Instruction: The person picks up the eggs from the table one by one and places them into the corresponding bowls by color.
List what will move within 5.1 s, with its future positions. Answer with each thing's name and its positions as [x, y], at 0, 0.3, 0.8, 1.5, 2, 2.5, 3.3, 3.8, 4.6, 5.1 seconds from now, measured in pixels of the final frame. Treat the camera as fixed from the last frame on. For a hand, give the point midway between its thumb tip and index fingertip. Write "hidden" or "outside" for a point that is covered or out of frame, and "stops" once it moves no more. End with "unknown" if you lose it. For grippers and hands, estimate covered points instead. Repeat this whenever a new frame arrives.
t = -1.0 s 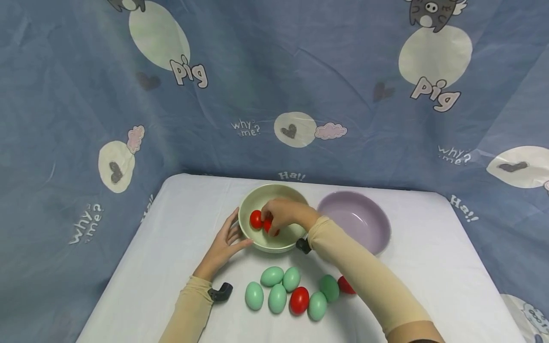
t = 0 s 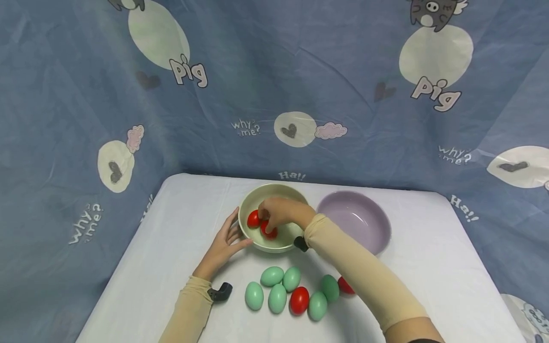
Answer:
red egg: [269, 230] [282, 229] stops
red egg: [299, 300] [299, 300] [299, 300] [299, 300] [299, 302] [296, 306] [297, 304] [298, 293] [303, 259] [302, 246]
right hand: [257, 225] [257, 221] [265, 235] [282, 283] [288, 302] [282, 308] [283, 306] [283, 297] [288, 261] [288, 249]

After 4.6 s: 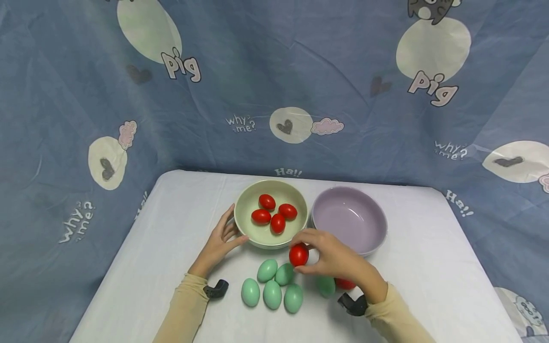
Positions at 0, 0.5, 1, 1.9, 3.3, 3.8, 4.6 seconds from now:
red egg: [298, 255] [298, 243] [296, 231] [285, 220] [268, 217] [272, 218] [275, 216]
right hand: [284, 258] [284, 246] [281, 234] [273, 222] [260, 221] [260, 215] [273, 218]

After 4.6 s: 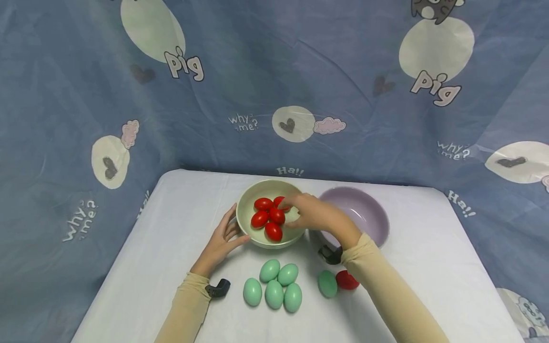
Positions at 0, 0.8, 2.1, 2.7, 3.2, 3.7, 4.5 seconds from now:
red egg: [347, 280] [347, 280] [347, 278] [348, 279] [347, 276] [344, 270] [329, 243]
right hand: [275, 218] [299, 238] [334, 280] [334, 280] [333, 276] [331, 271] [317, 245]

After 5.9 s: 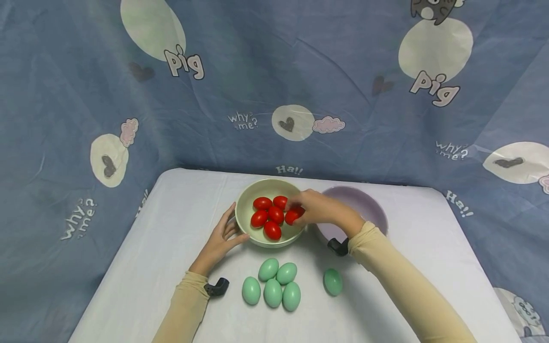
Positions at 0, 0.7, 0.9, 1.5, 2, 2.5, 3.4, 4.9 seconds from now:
red egg: [293, 216] [286, 215] [285, 215] [283, 214] [288, 215] stops
left hand: [235, 217] [235, 218] [234, 218] [234, 218] [234, 217] [234, 216] [232, 254] [252, 288]
right hand: [283, 218] [279, 217] [279, 217] [278, 217] [279, 209] [335, 205] [367, 230] [369, 230]

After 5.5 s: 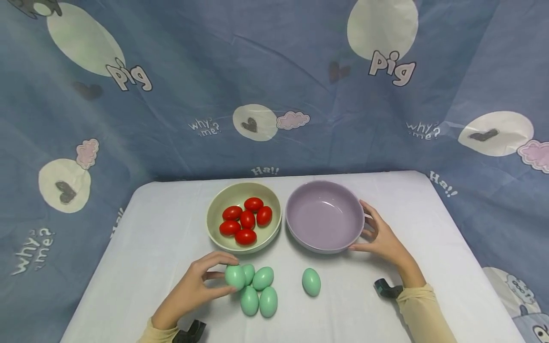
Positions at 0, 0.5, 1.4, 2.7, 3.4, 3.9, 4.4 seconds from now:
mint green egg: [235, 277] [264, 250] [314, 213] [330, 223] [322, 223] stops
left hand: [231, 276] [260, 250] [310, 213] [326, 222] [327, 220] [308, 232] [250, 263]

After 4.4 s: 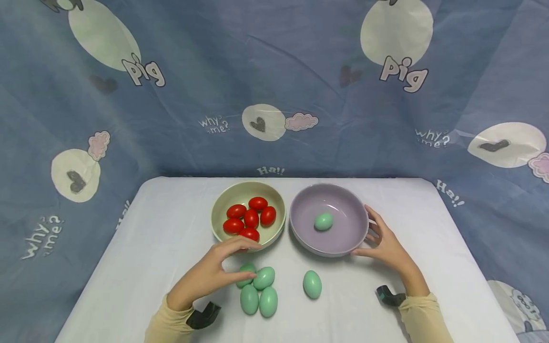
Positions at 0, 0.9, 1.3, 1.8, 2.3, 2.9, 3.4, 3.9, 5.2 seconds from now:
mint green egg: [246, 274] [246, 274] [249, 276] [245, 274] [250, 265] [266, 244] [292, 228] [312, 222] [334, 210]
left hand: [252, 262] [240, 277] [244, 276] [240, 274] [244, 266] [259, 244] [286, 229] [306, 222] [329, 209]

